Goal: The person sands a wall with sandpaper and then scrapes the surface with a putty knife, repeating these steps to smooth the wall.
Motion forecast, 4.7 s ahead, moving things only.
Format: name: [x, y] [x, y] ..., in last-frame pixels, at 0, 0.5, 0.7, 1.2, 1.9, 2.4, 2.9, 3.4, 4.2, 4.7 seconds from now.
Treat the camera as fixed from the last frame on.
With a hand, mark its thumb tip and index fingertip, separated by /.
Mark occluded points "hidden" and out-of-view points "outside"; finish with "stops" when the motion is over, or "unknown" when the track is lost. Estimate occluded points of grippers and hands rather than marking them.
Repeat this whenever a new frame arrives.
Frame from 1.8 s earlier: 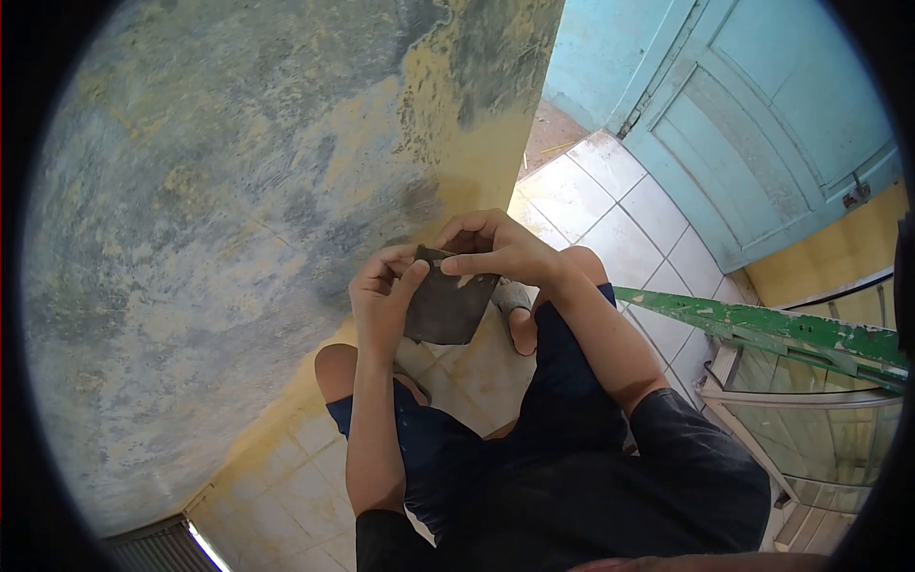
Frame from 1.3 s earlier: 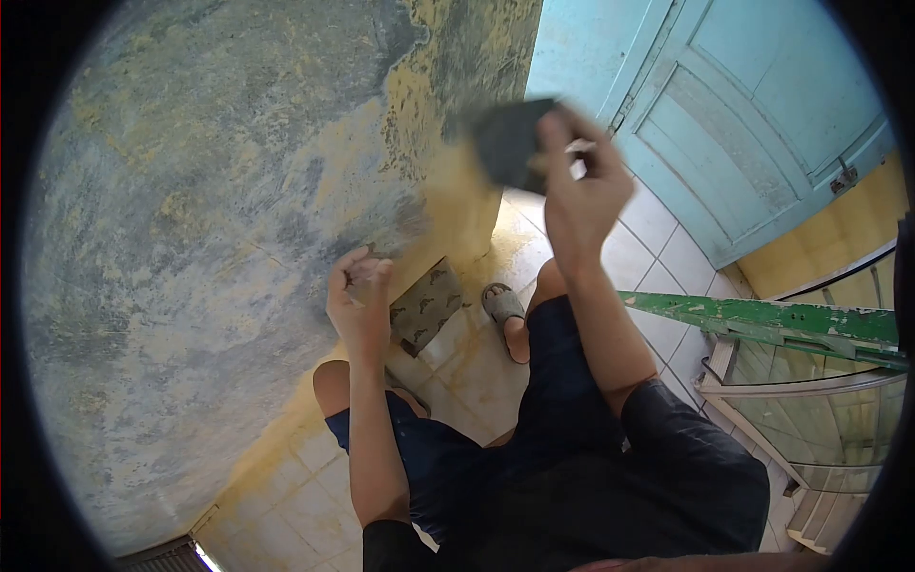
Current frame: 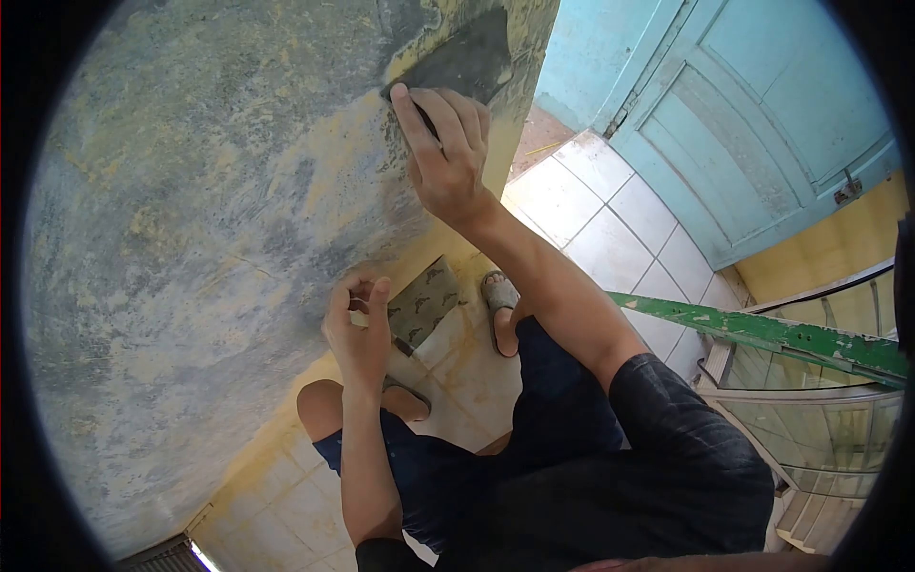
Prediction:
dark gray sandpaper sheet: [457, 71] [454, 52] [454, 62] [456, 56] [455, 68] [460, 42] [454, 73] [459, 58] [456, 71] [461, 56]
left hand: [381, 283]/[370, 277] [381, 279]/[373, 275] [379, 280]/[371, 276] [384, 279]/[378, 276] [394, 281]/[384, 276] [393, 276]/[383, 271] [397, 275]/[390, 273] [393, 274]/[383, 269] [389, 278]/[382, 274] [380, 269]/[375, 269]
right hand: [411, 124]/[398, 87] [408, 111]/[396, 71] [406, 117]/[392, 83] [410, 115]/[398, 77] [408, 119]/[398, 78] [404, 101]/[398, 64] [400, 127]/[390, 94] [410, 115]/[399, 76] [409, 125]/[400, 91] [409, 115]/[402, 81]

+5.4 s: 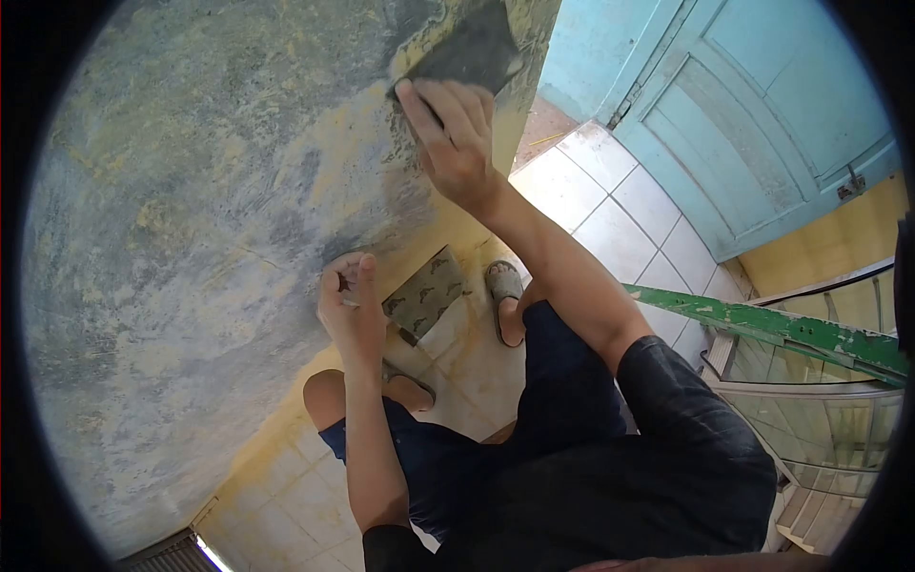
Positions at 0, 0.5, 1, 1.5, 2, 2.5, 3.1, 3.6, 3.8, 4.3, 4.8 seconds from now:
dark gray sandpaper sheet: [463, 63] [469, 56] [488, 48] [407, 222] [436, 299] [440, 283] [419, 302] [415, 299] [411, 297] [459, 228] [411, 151]
left hand: [368, 256]/[363, 259] [376, 257]/[372, 262] [374, 254]/[372, 258] [361, 282]/[329, 265] [374, 271]/[378, 268] [366, 267]/[380, 270] [347, 269]/[365, 271] [345, 266]/[364, 275] [352, 262]/[356, 272] [357, 256]/[361, 268] [363, 253]/[368, 264]
right hand: [415, 112]/[406, 80] [422, 114]/[415, 82] [431, 94]/[429, 57] [401, 275]/[366, 252] [417, 259]/[392, 242] [430, 258]/[397, 229] [413, 264]/[386, 250] [410, 270]/[385, 254] [400, 272]/[380, 268] [464, 193]/[450, 188] [351, 178]/[380, 117]

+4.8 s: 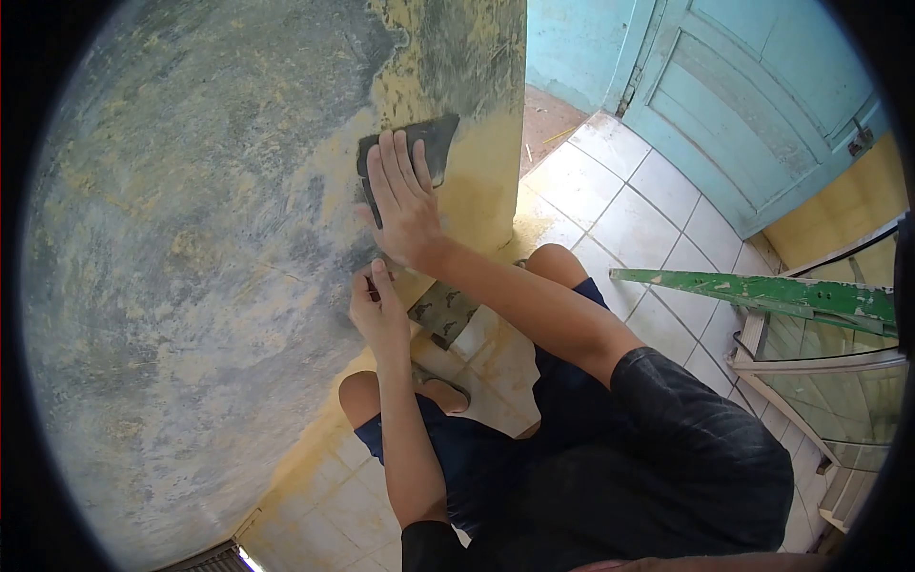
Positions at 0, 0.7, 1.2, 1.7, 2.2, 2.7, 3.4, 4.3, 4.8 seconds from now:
dark gray sandpaper sheet: [406, 164] [410, 175] [418, 69] [385, 164] [373, 193] [380, 107] [376, 115] [365, 227] [362, 153]
left hand: [377, 262]/[385, 271] [374, 255]/[388, 265] [356, 256]/[381, 267] [322, 286]/[372, 282] [295, 309]/[345, 291] [302, 306]/[353, 291] [295, 314]/[347, 298] [293, 319]/[345, 300] [288, 321]/[340, 302]
right hand: [356, 195]/[373, 138] [363, 193]/[383, 133] [346, 111]/[385, 41] [343, 199]/[363, 132] [334, 242]/[338, 181] [318, 140]/[357, 69] [315, 173]/[342, 98] [332, 266]/[324, 210] [308, 199]/[324, 125]

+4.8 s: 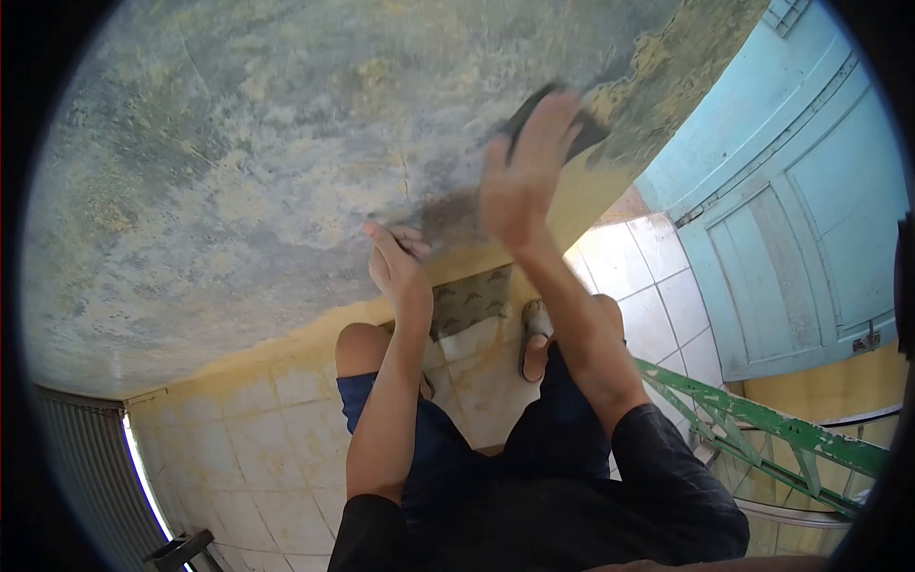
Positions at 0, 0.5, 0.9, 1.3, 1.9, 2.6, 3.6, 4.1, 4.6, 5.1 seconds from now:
dark gray sandpaper sheet: [549, 132] [542, 136] [545, 137] [511, 178] [564, 120] [565, 125] [549, 132] [565, 133] [489, 168] [542, 114]
left hand: [366, 224]/[418, 239] [381, 219]/[433, 244] [372, 217]/[425, 237] [374, 218]/[424, 236] [376, 221]/[428, 238] [373, 224]/[421, 238] [386, 218]/[430, 240] [397, 223]/[440, 247] [413, 221]/[448, 249] [382, 225]/[428, 250]
right hand: [477, 132]/[532, 88] [491, 142]/[555, 107] [486, 148]/[546, 111] [461, 181]/[505, 136] [506, 123]/[565, 87] [493, 147]/[538, 104] [477, 153]/[517, 103] [508, 137]/[556, 96] [437, 187]/[453, 134] [462, 139]/[496, 87]

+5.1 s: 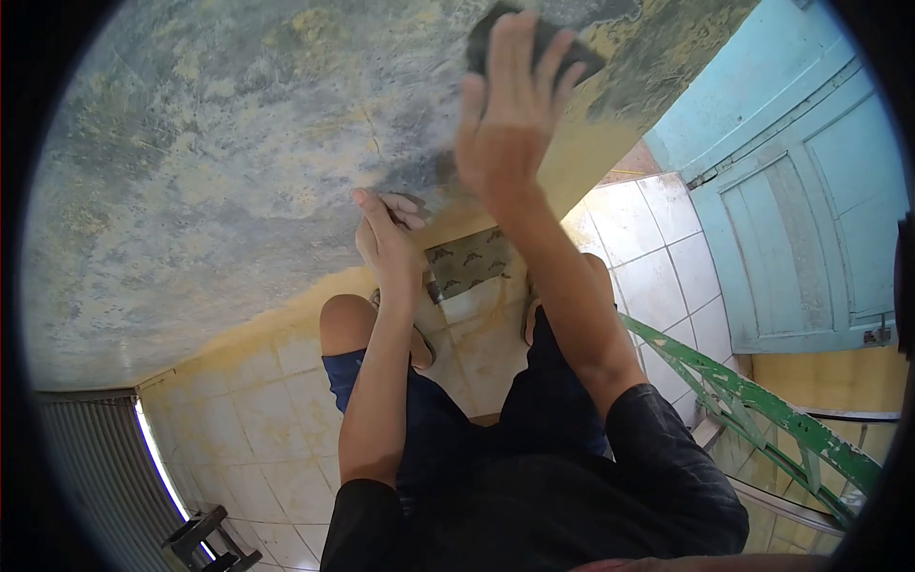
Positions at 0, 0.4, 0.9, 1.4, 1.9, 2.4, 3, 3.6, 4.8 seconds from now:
dark gray sandpaper sheet: [529, 56] [512, 60] [455, 127] [528, 58] [466, 125] [429, 166] [397, 223] [406, 206] [354, 192]
left hand: [354, 190]/[410, 213] [350, 194]/[407, 217] [345, 196]/[400, 217] [357, 197]/[408, 220] [350, 198]/[405, 219] [338, 202]/[387, 212] [361, 212]/[371, 212] [382, 203]/[358, 193] [408, 209]/[363, 165]
right hand: [437, 89]/[472, 27] [422, 99]/[451, 38] [403, 144]/[414, 87] [441, 91]/[478, 35] [415, 144]/[429, 87] [386, 210]/[378, 160] [407, 254]/[407, 198] [432, 191]/[439, 185] [406, 196]/[407, 180]

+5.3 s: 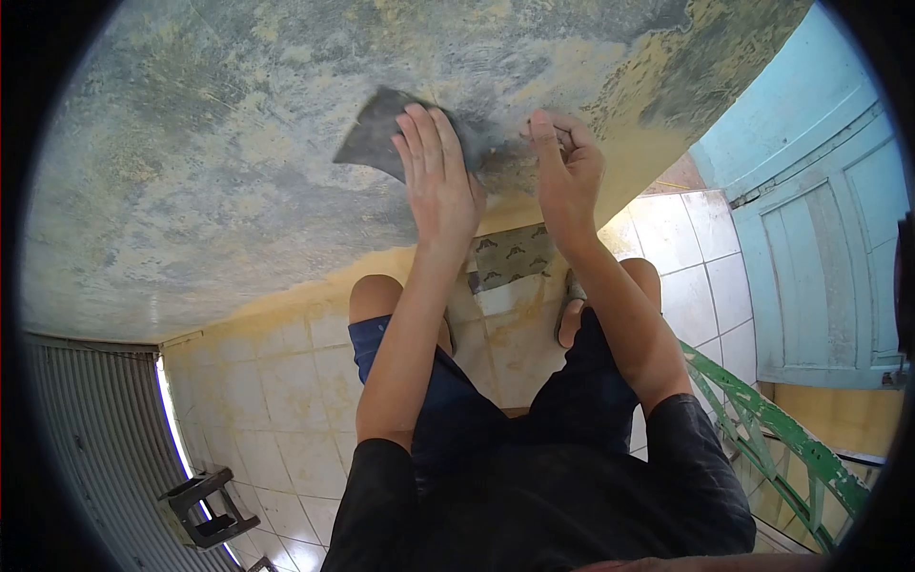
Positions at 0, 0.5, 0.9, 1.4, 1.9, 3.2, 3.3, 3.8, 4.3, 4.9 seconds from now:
dark gray sandpaper sheet: [405, 140] [405, 141] [392, 139] [430, 162] [460, 170] [579, 93] [586, 128] [602, 131] [618, 86] [592, 121]
left hand: [455, 167]/[433, 109] [451, 169]/[435, 115] [440, 168]/[417, 113] [462, 188]/[452, 135] [484, 203]/[490, 147] [581, 130]/[625, 98] [577, 154]/[622, 128] [588, 151]/[627, 124] [614, 120]/[654, 85] [600, 162]/[633, 123]
right hand: [537, 115]/[533, 118] [579, 114]/[561, 118] [595, 119]/[572, 125] [605, 117]/[572, 121] [628, 126]/[591, 118] [721, 174]/[684, 156] [722, 175]/[685, 158] [716, 173]/[680, 156] [716, 167]/[686, 155] [724, 161]/[702, 143]

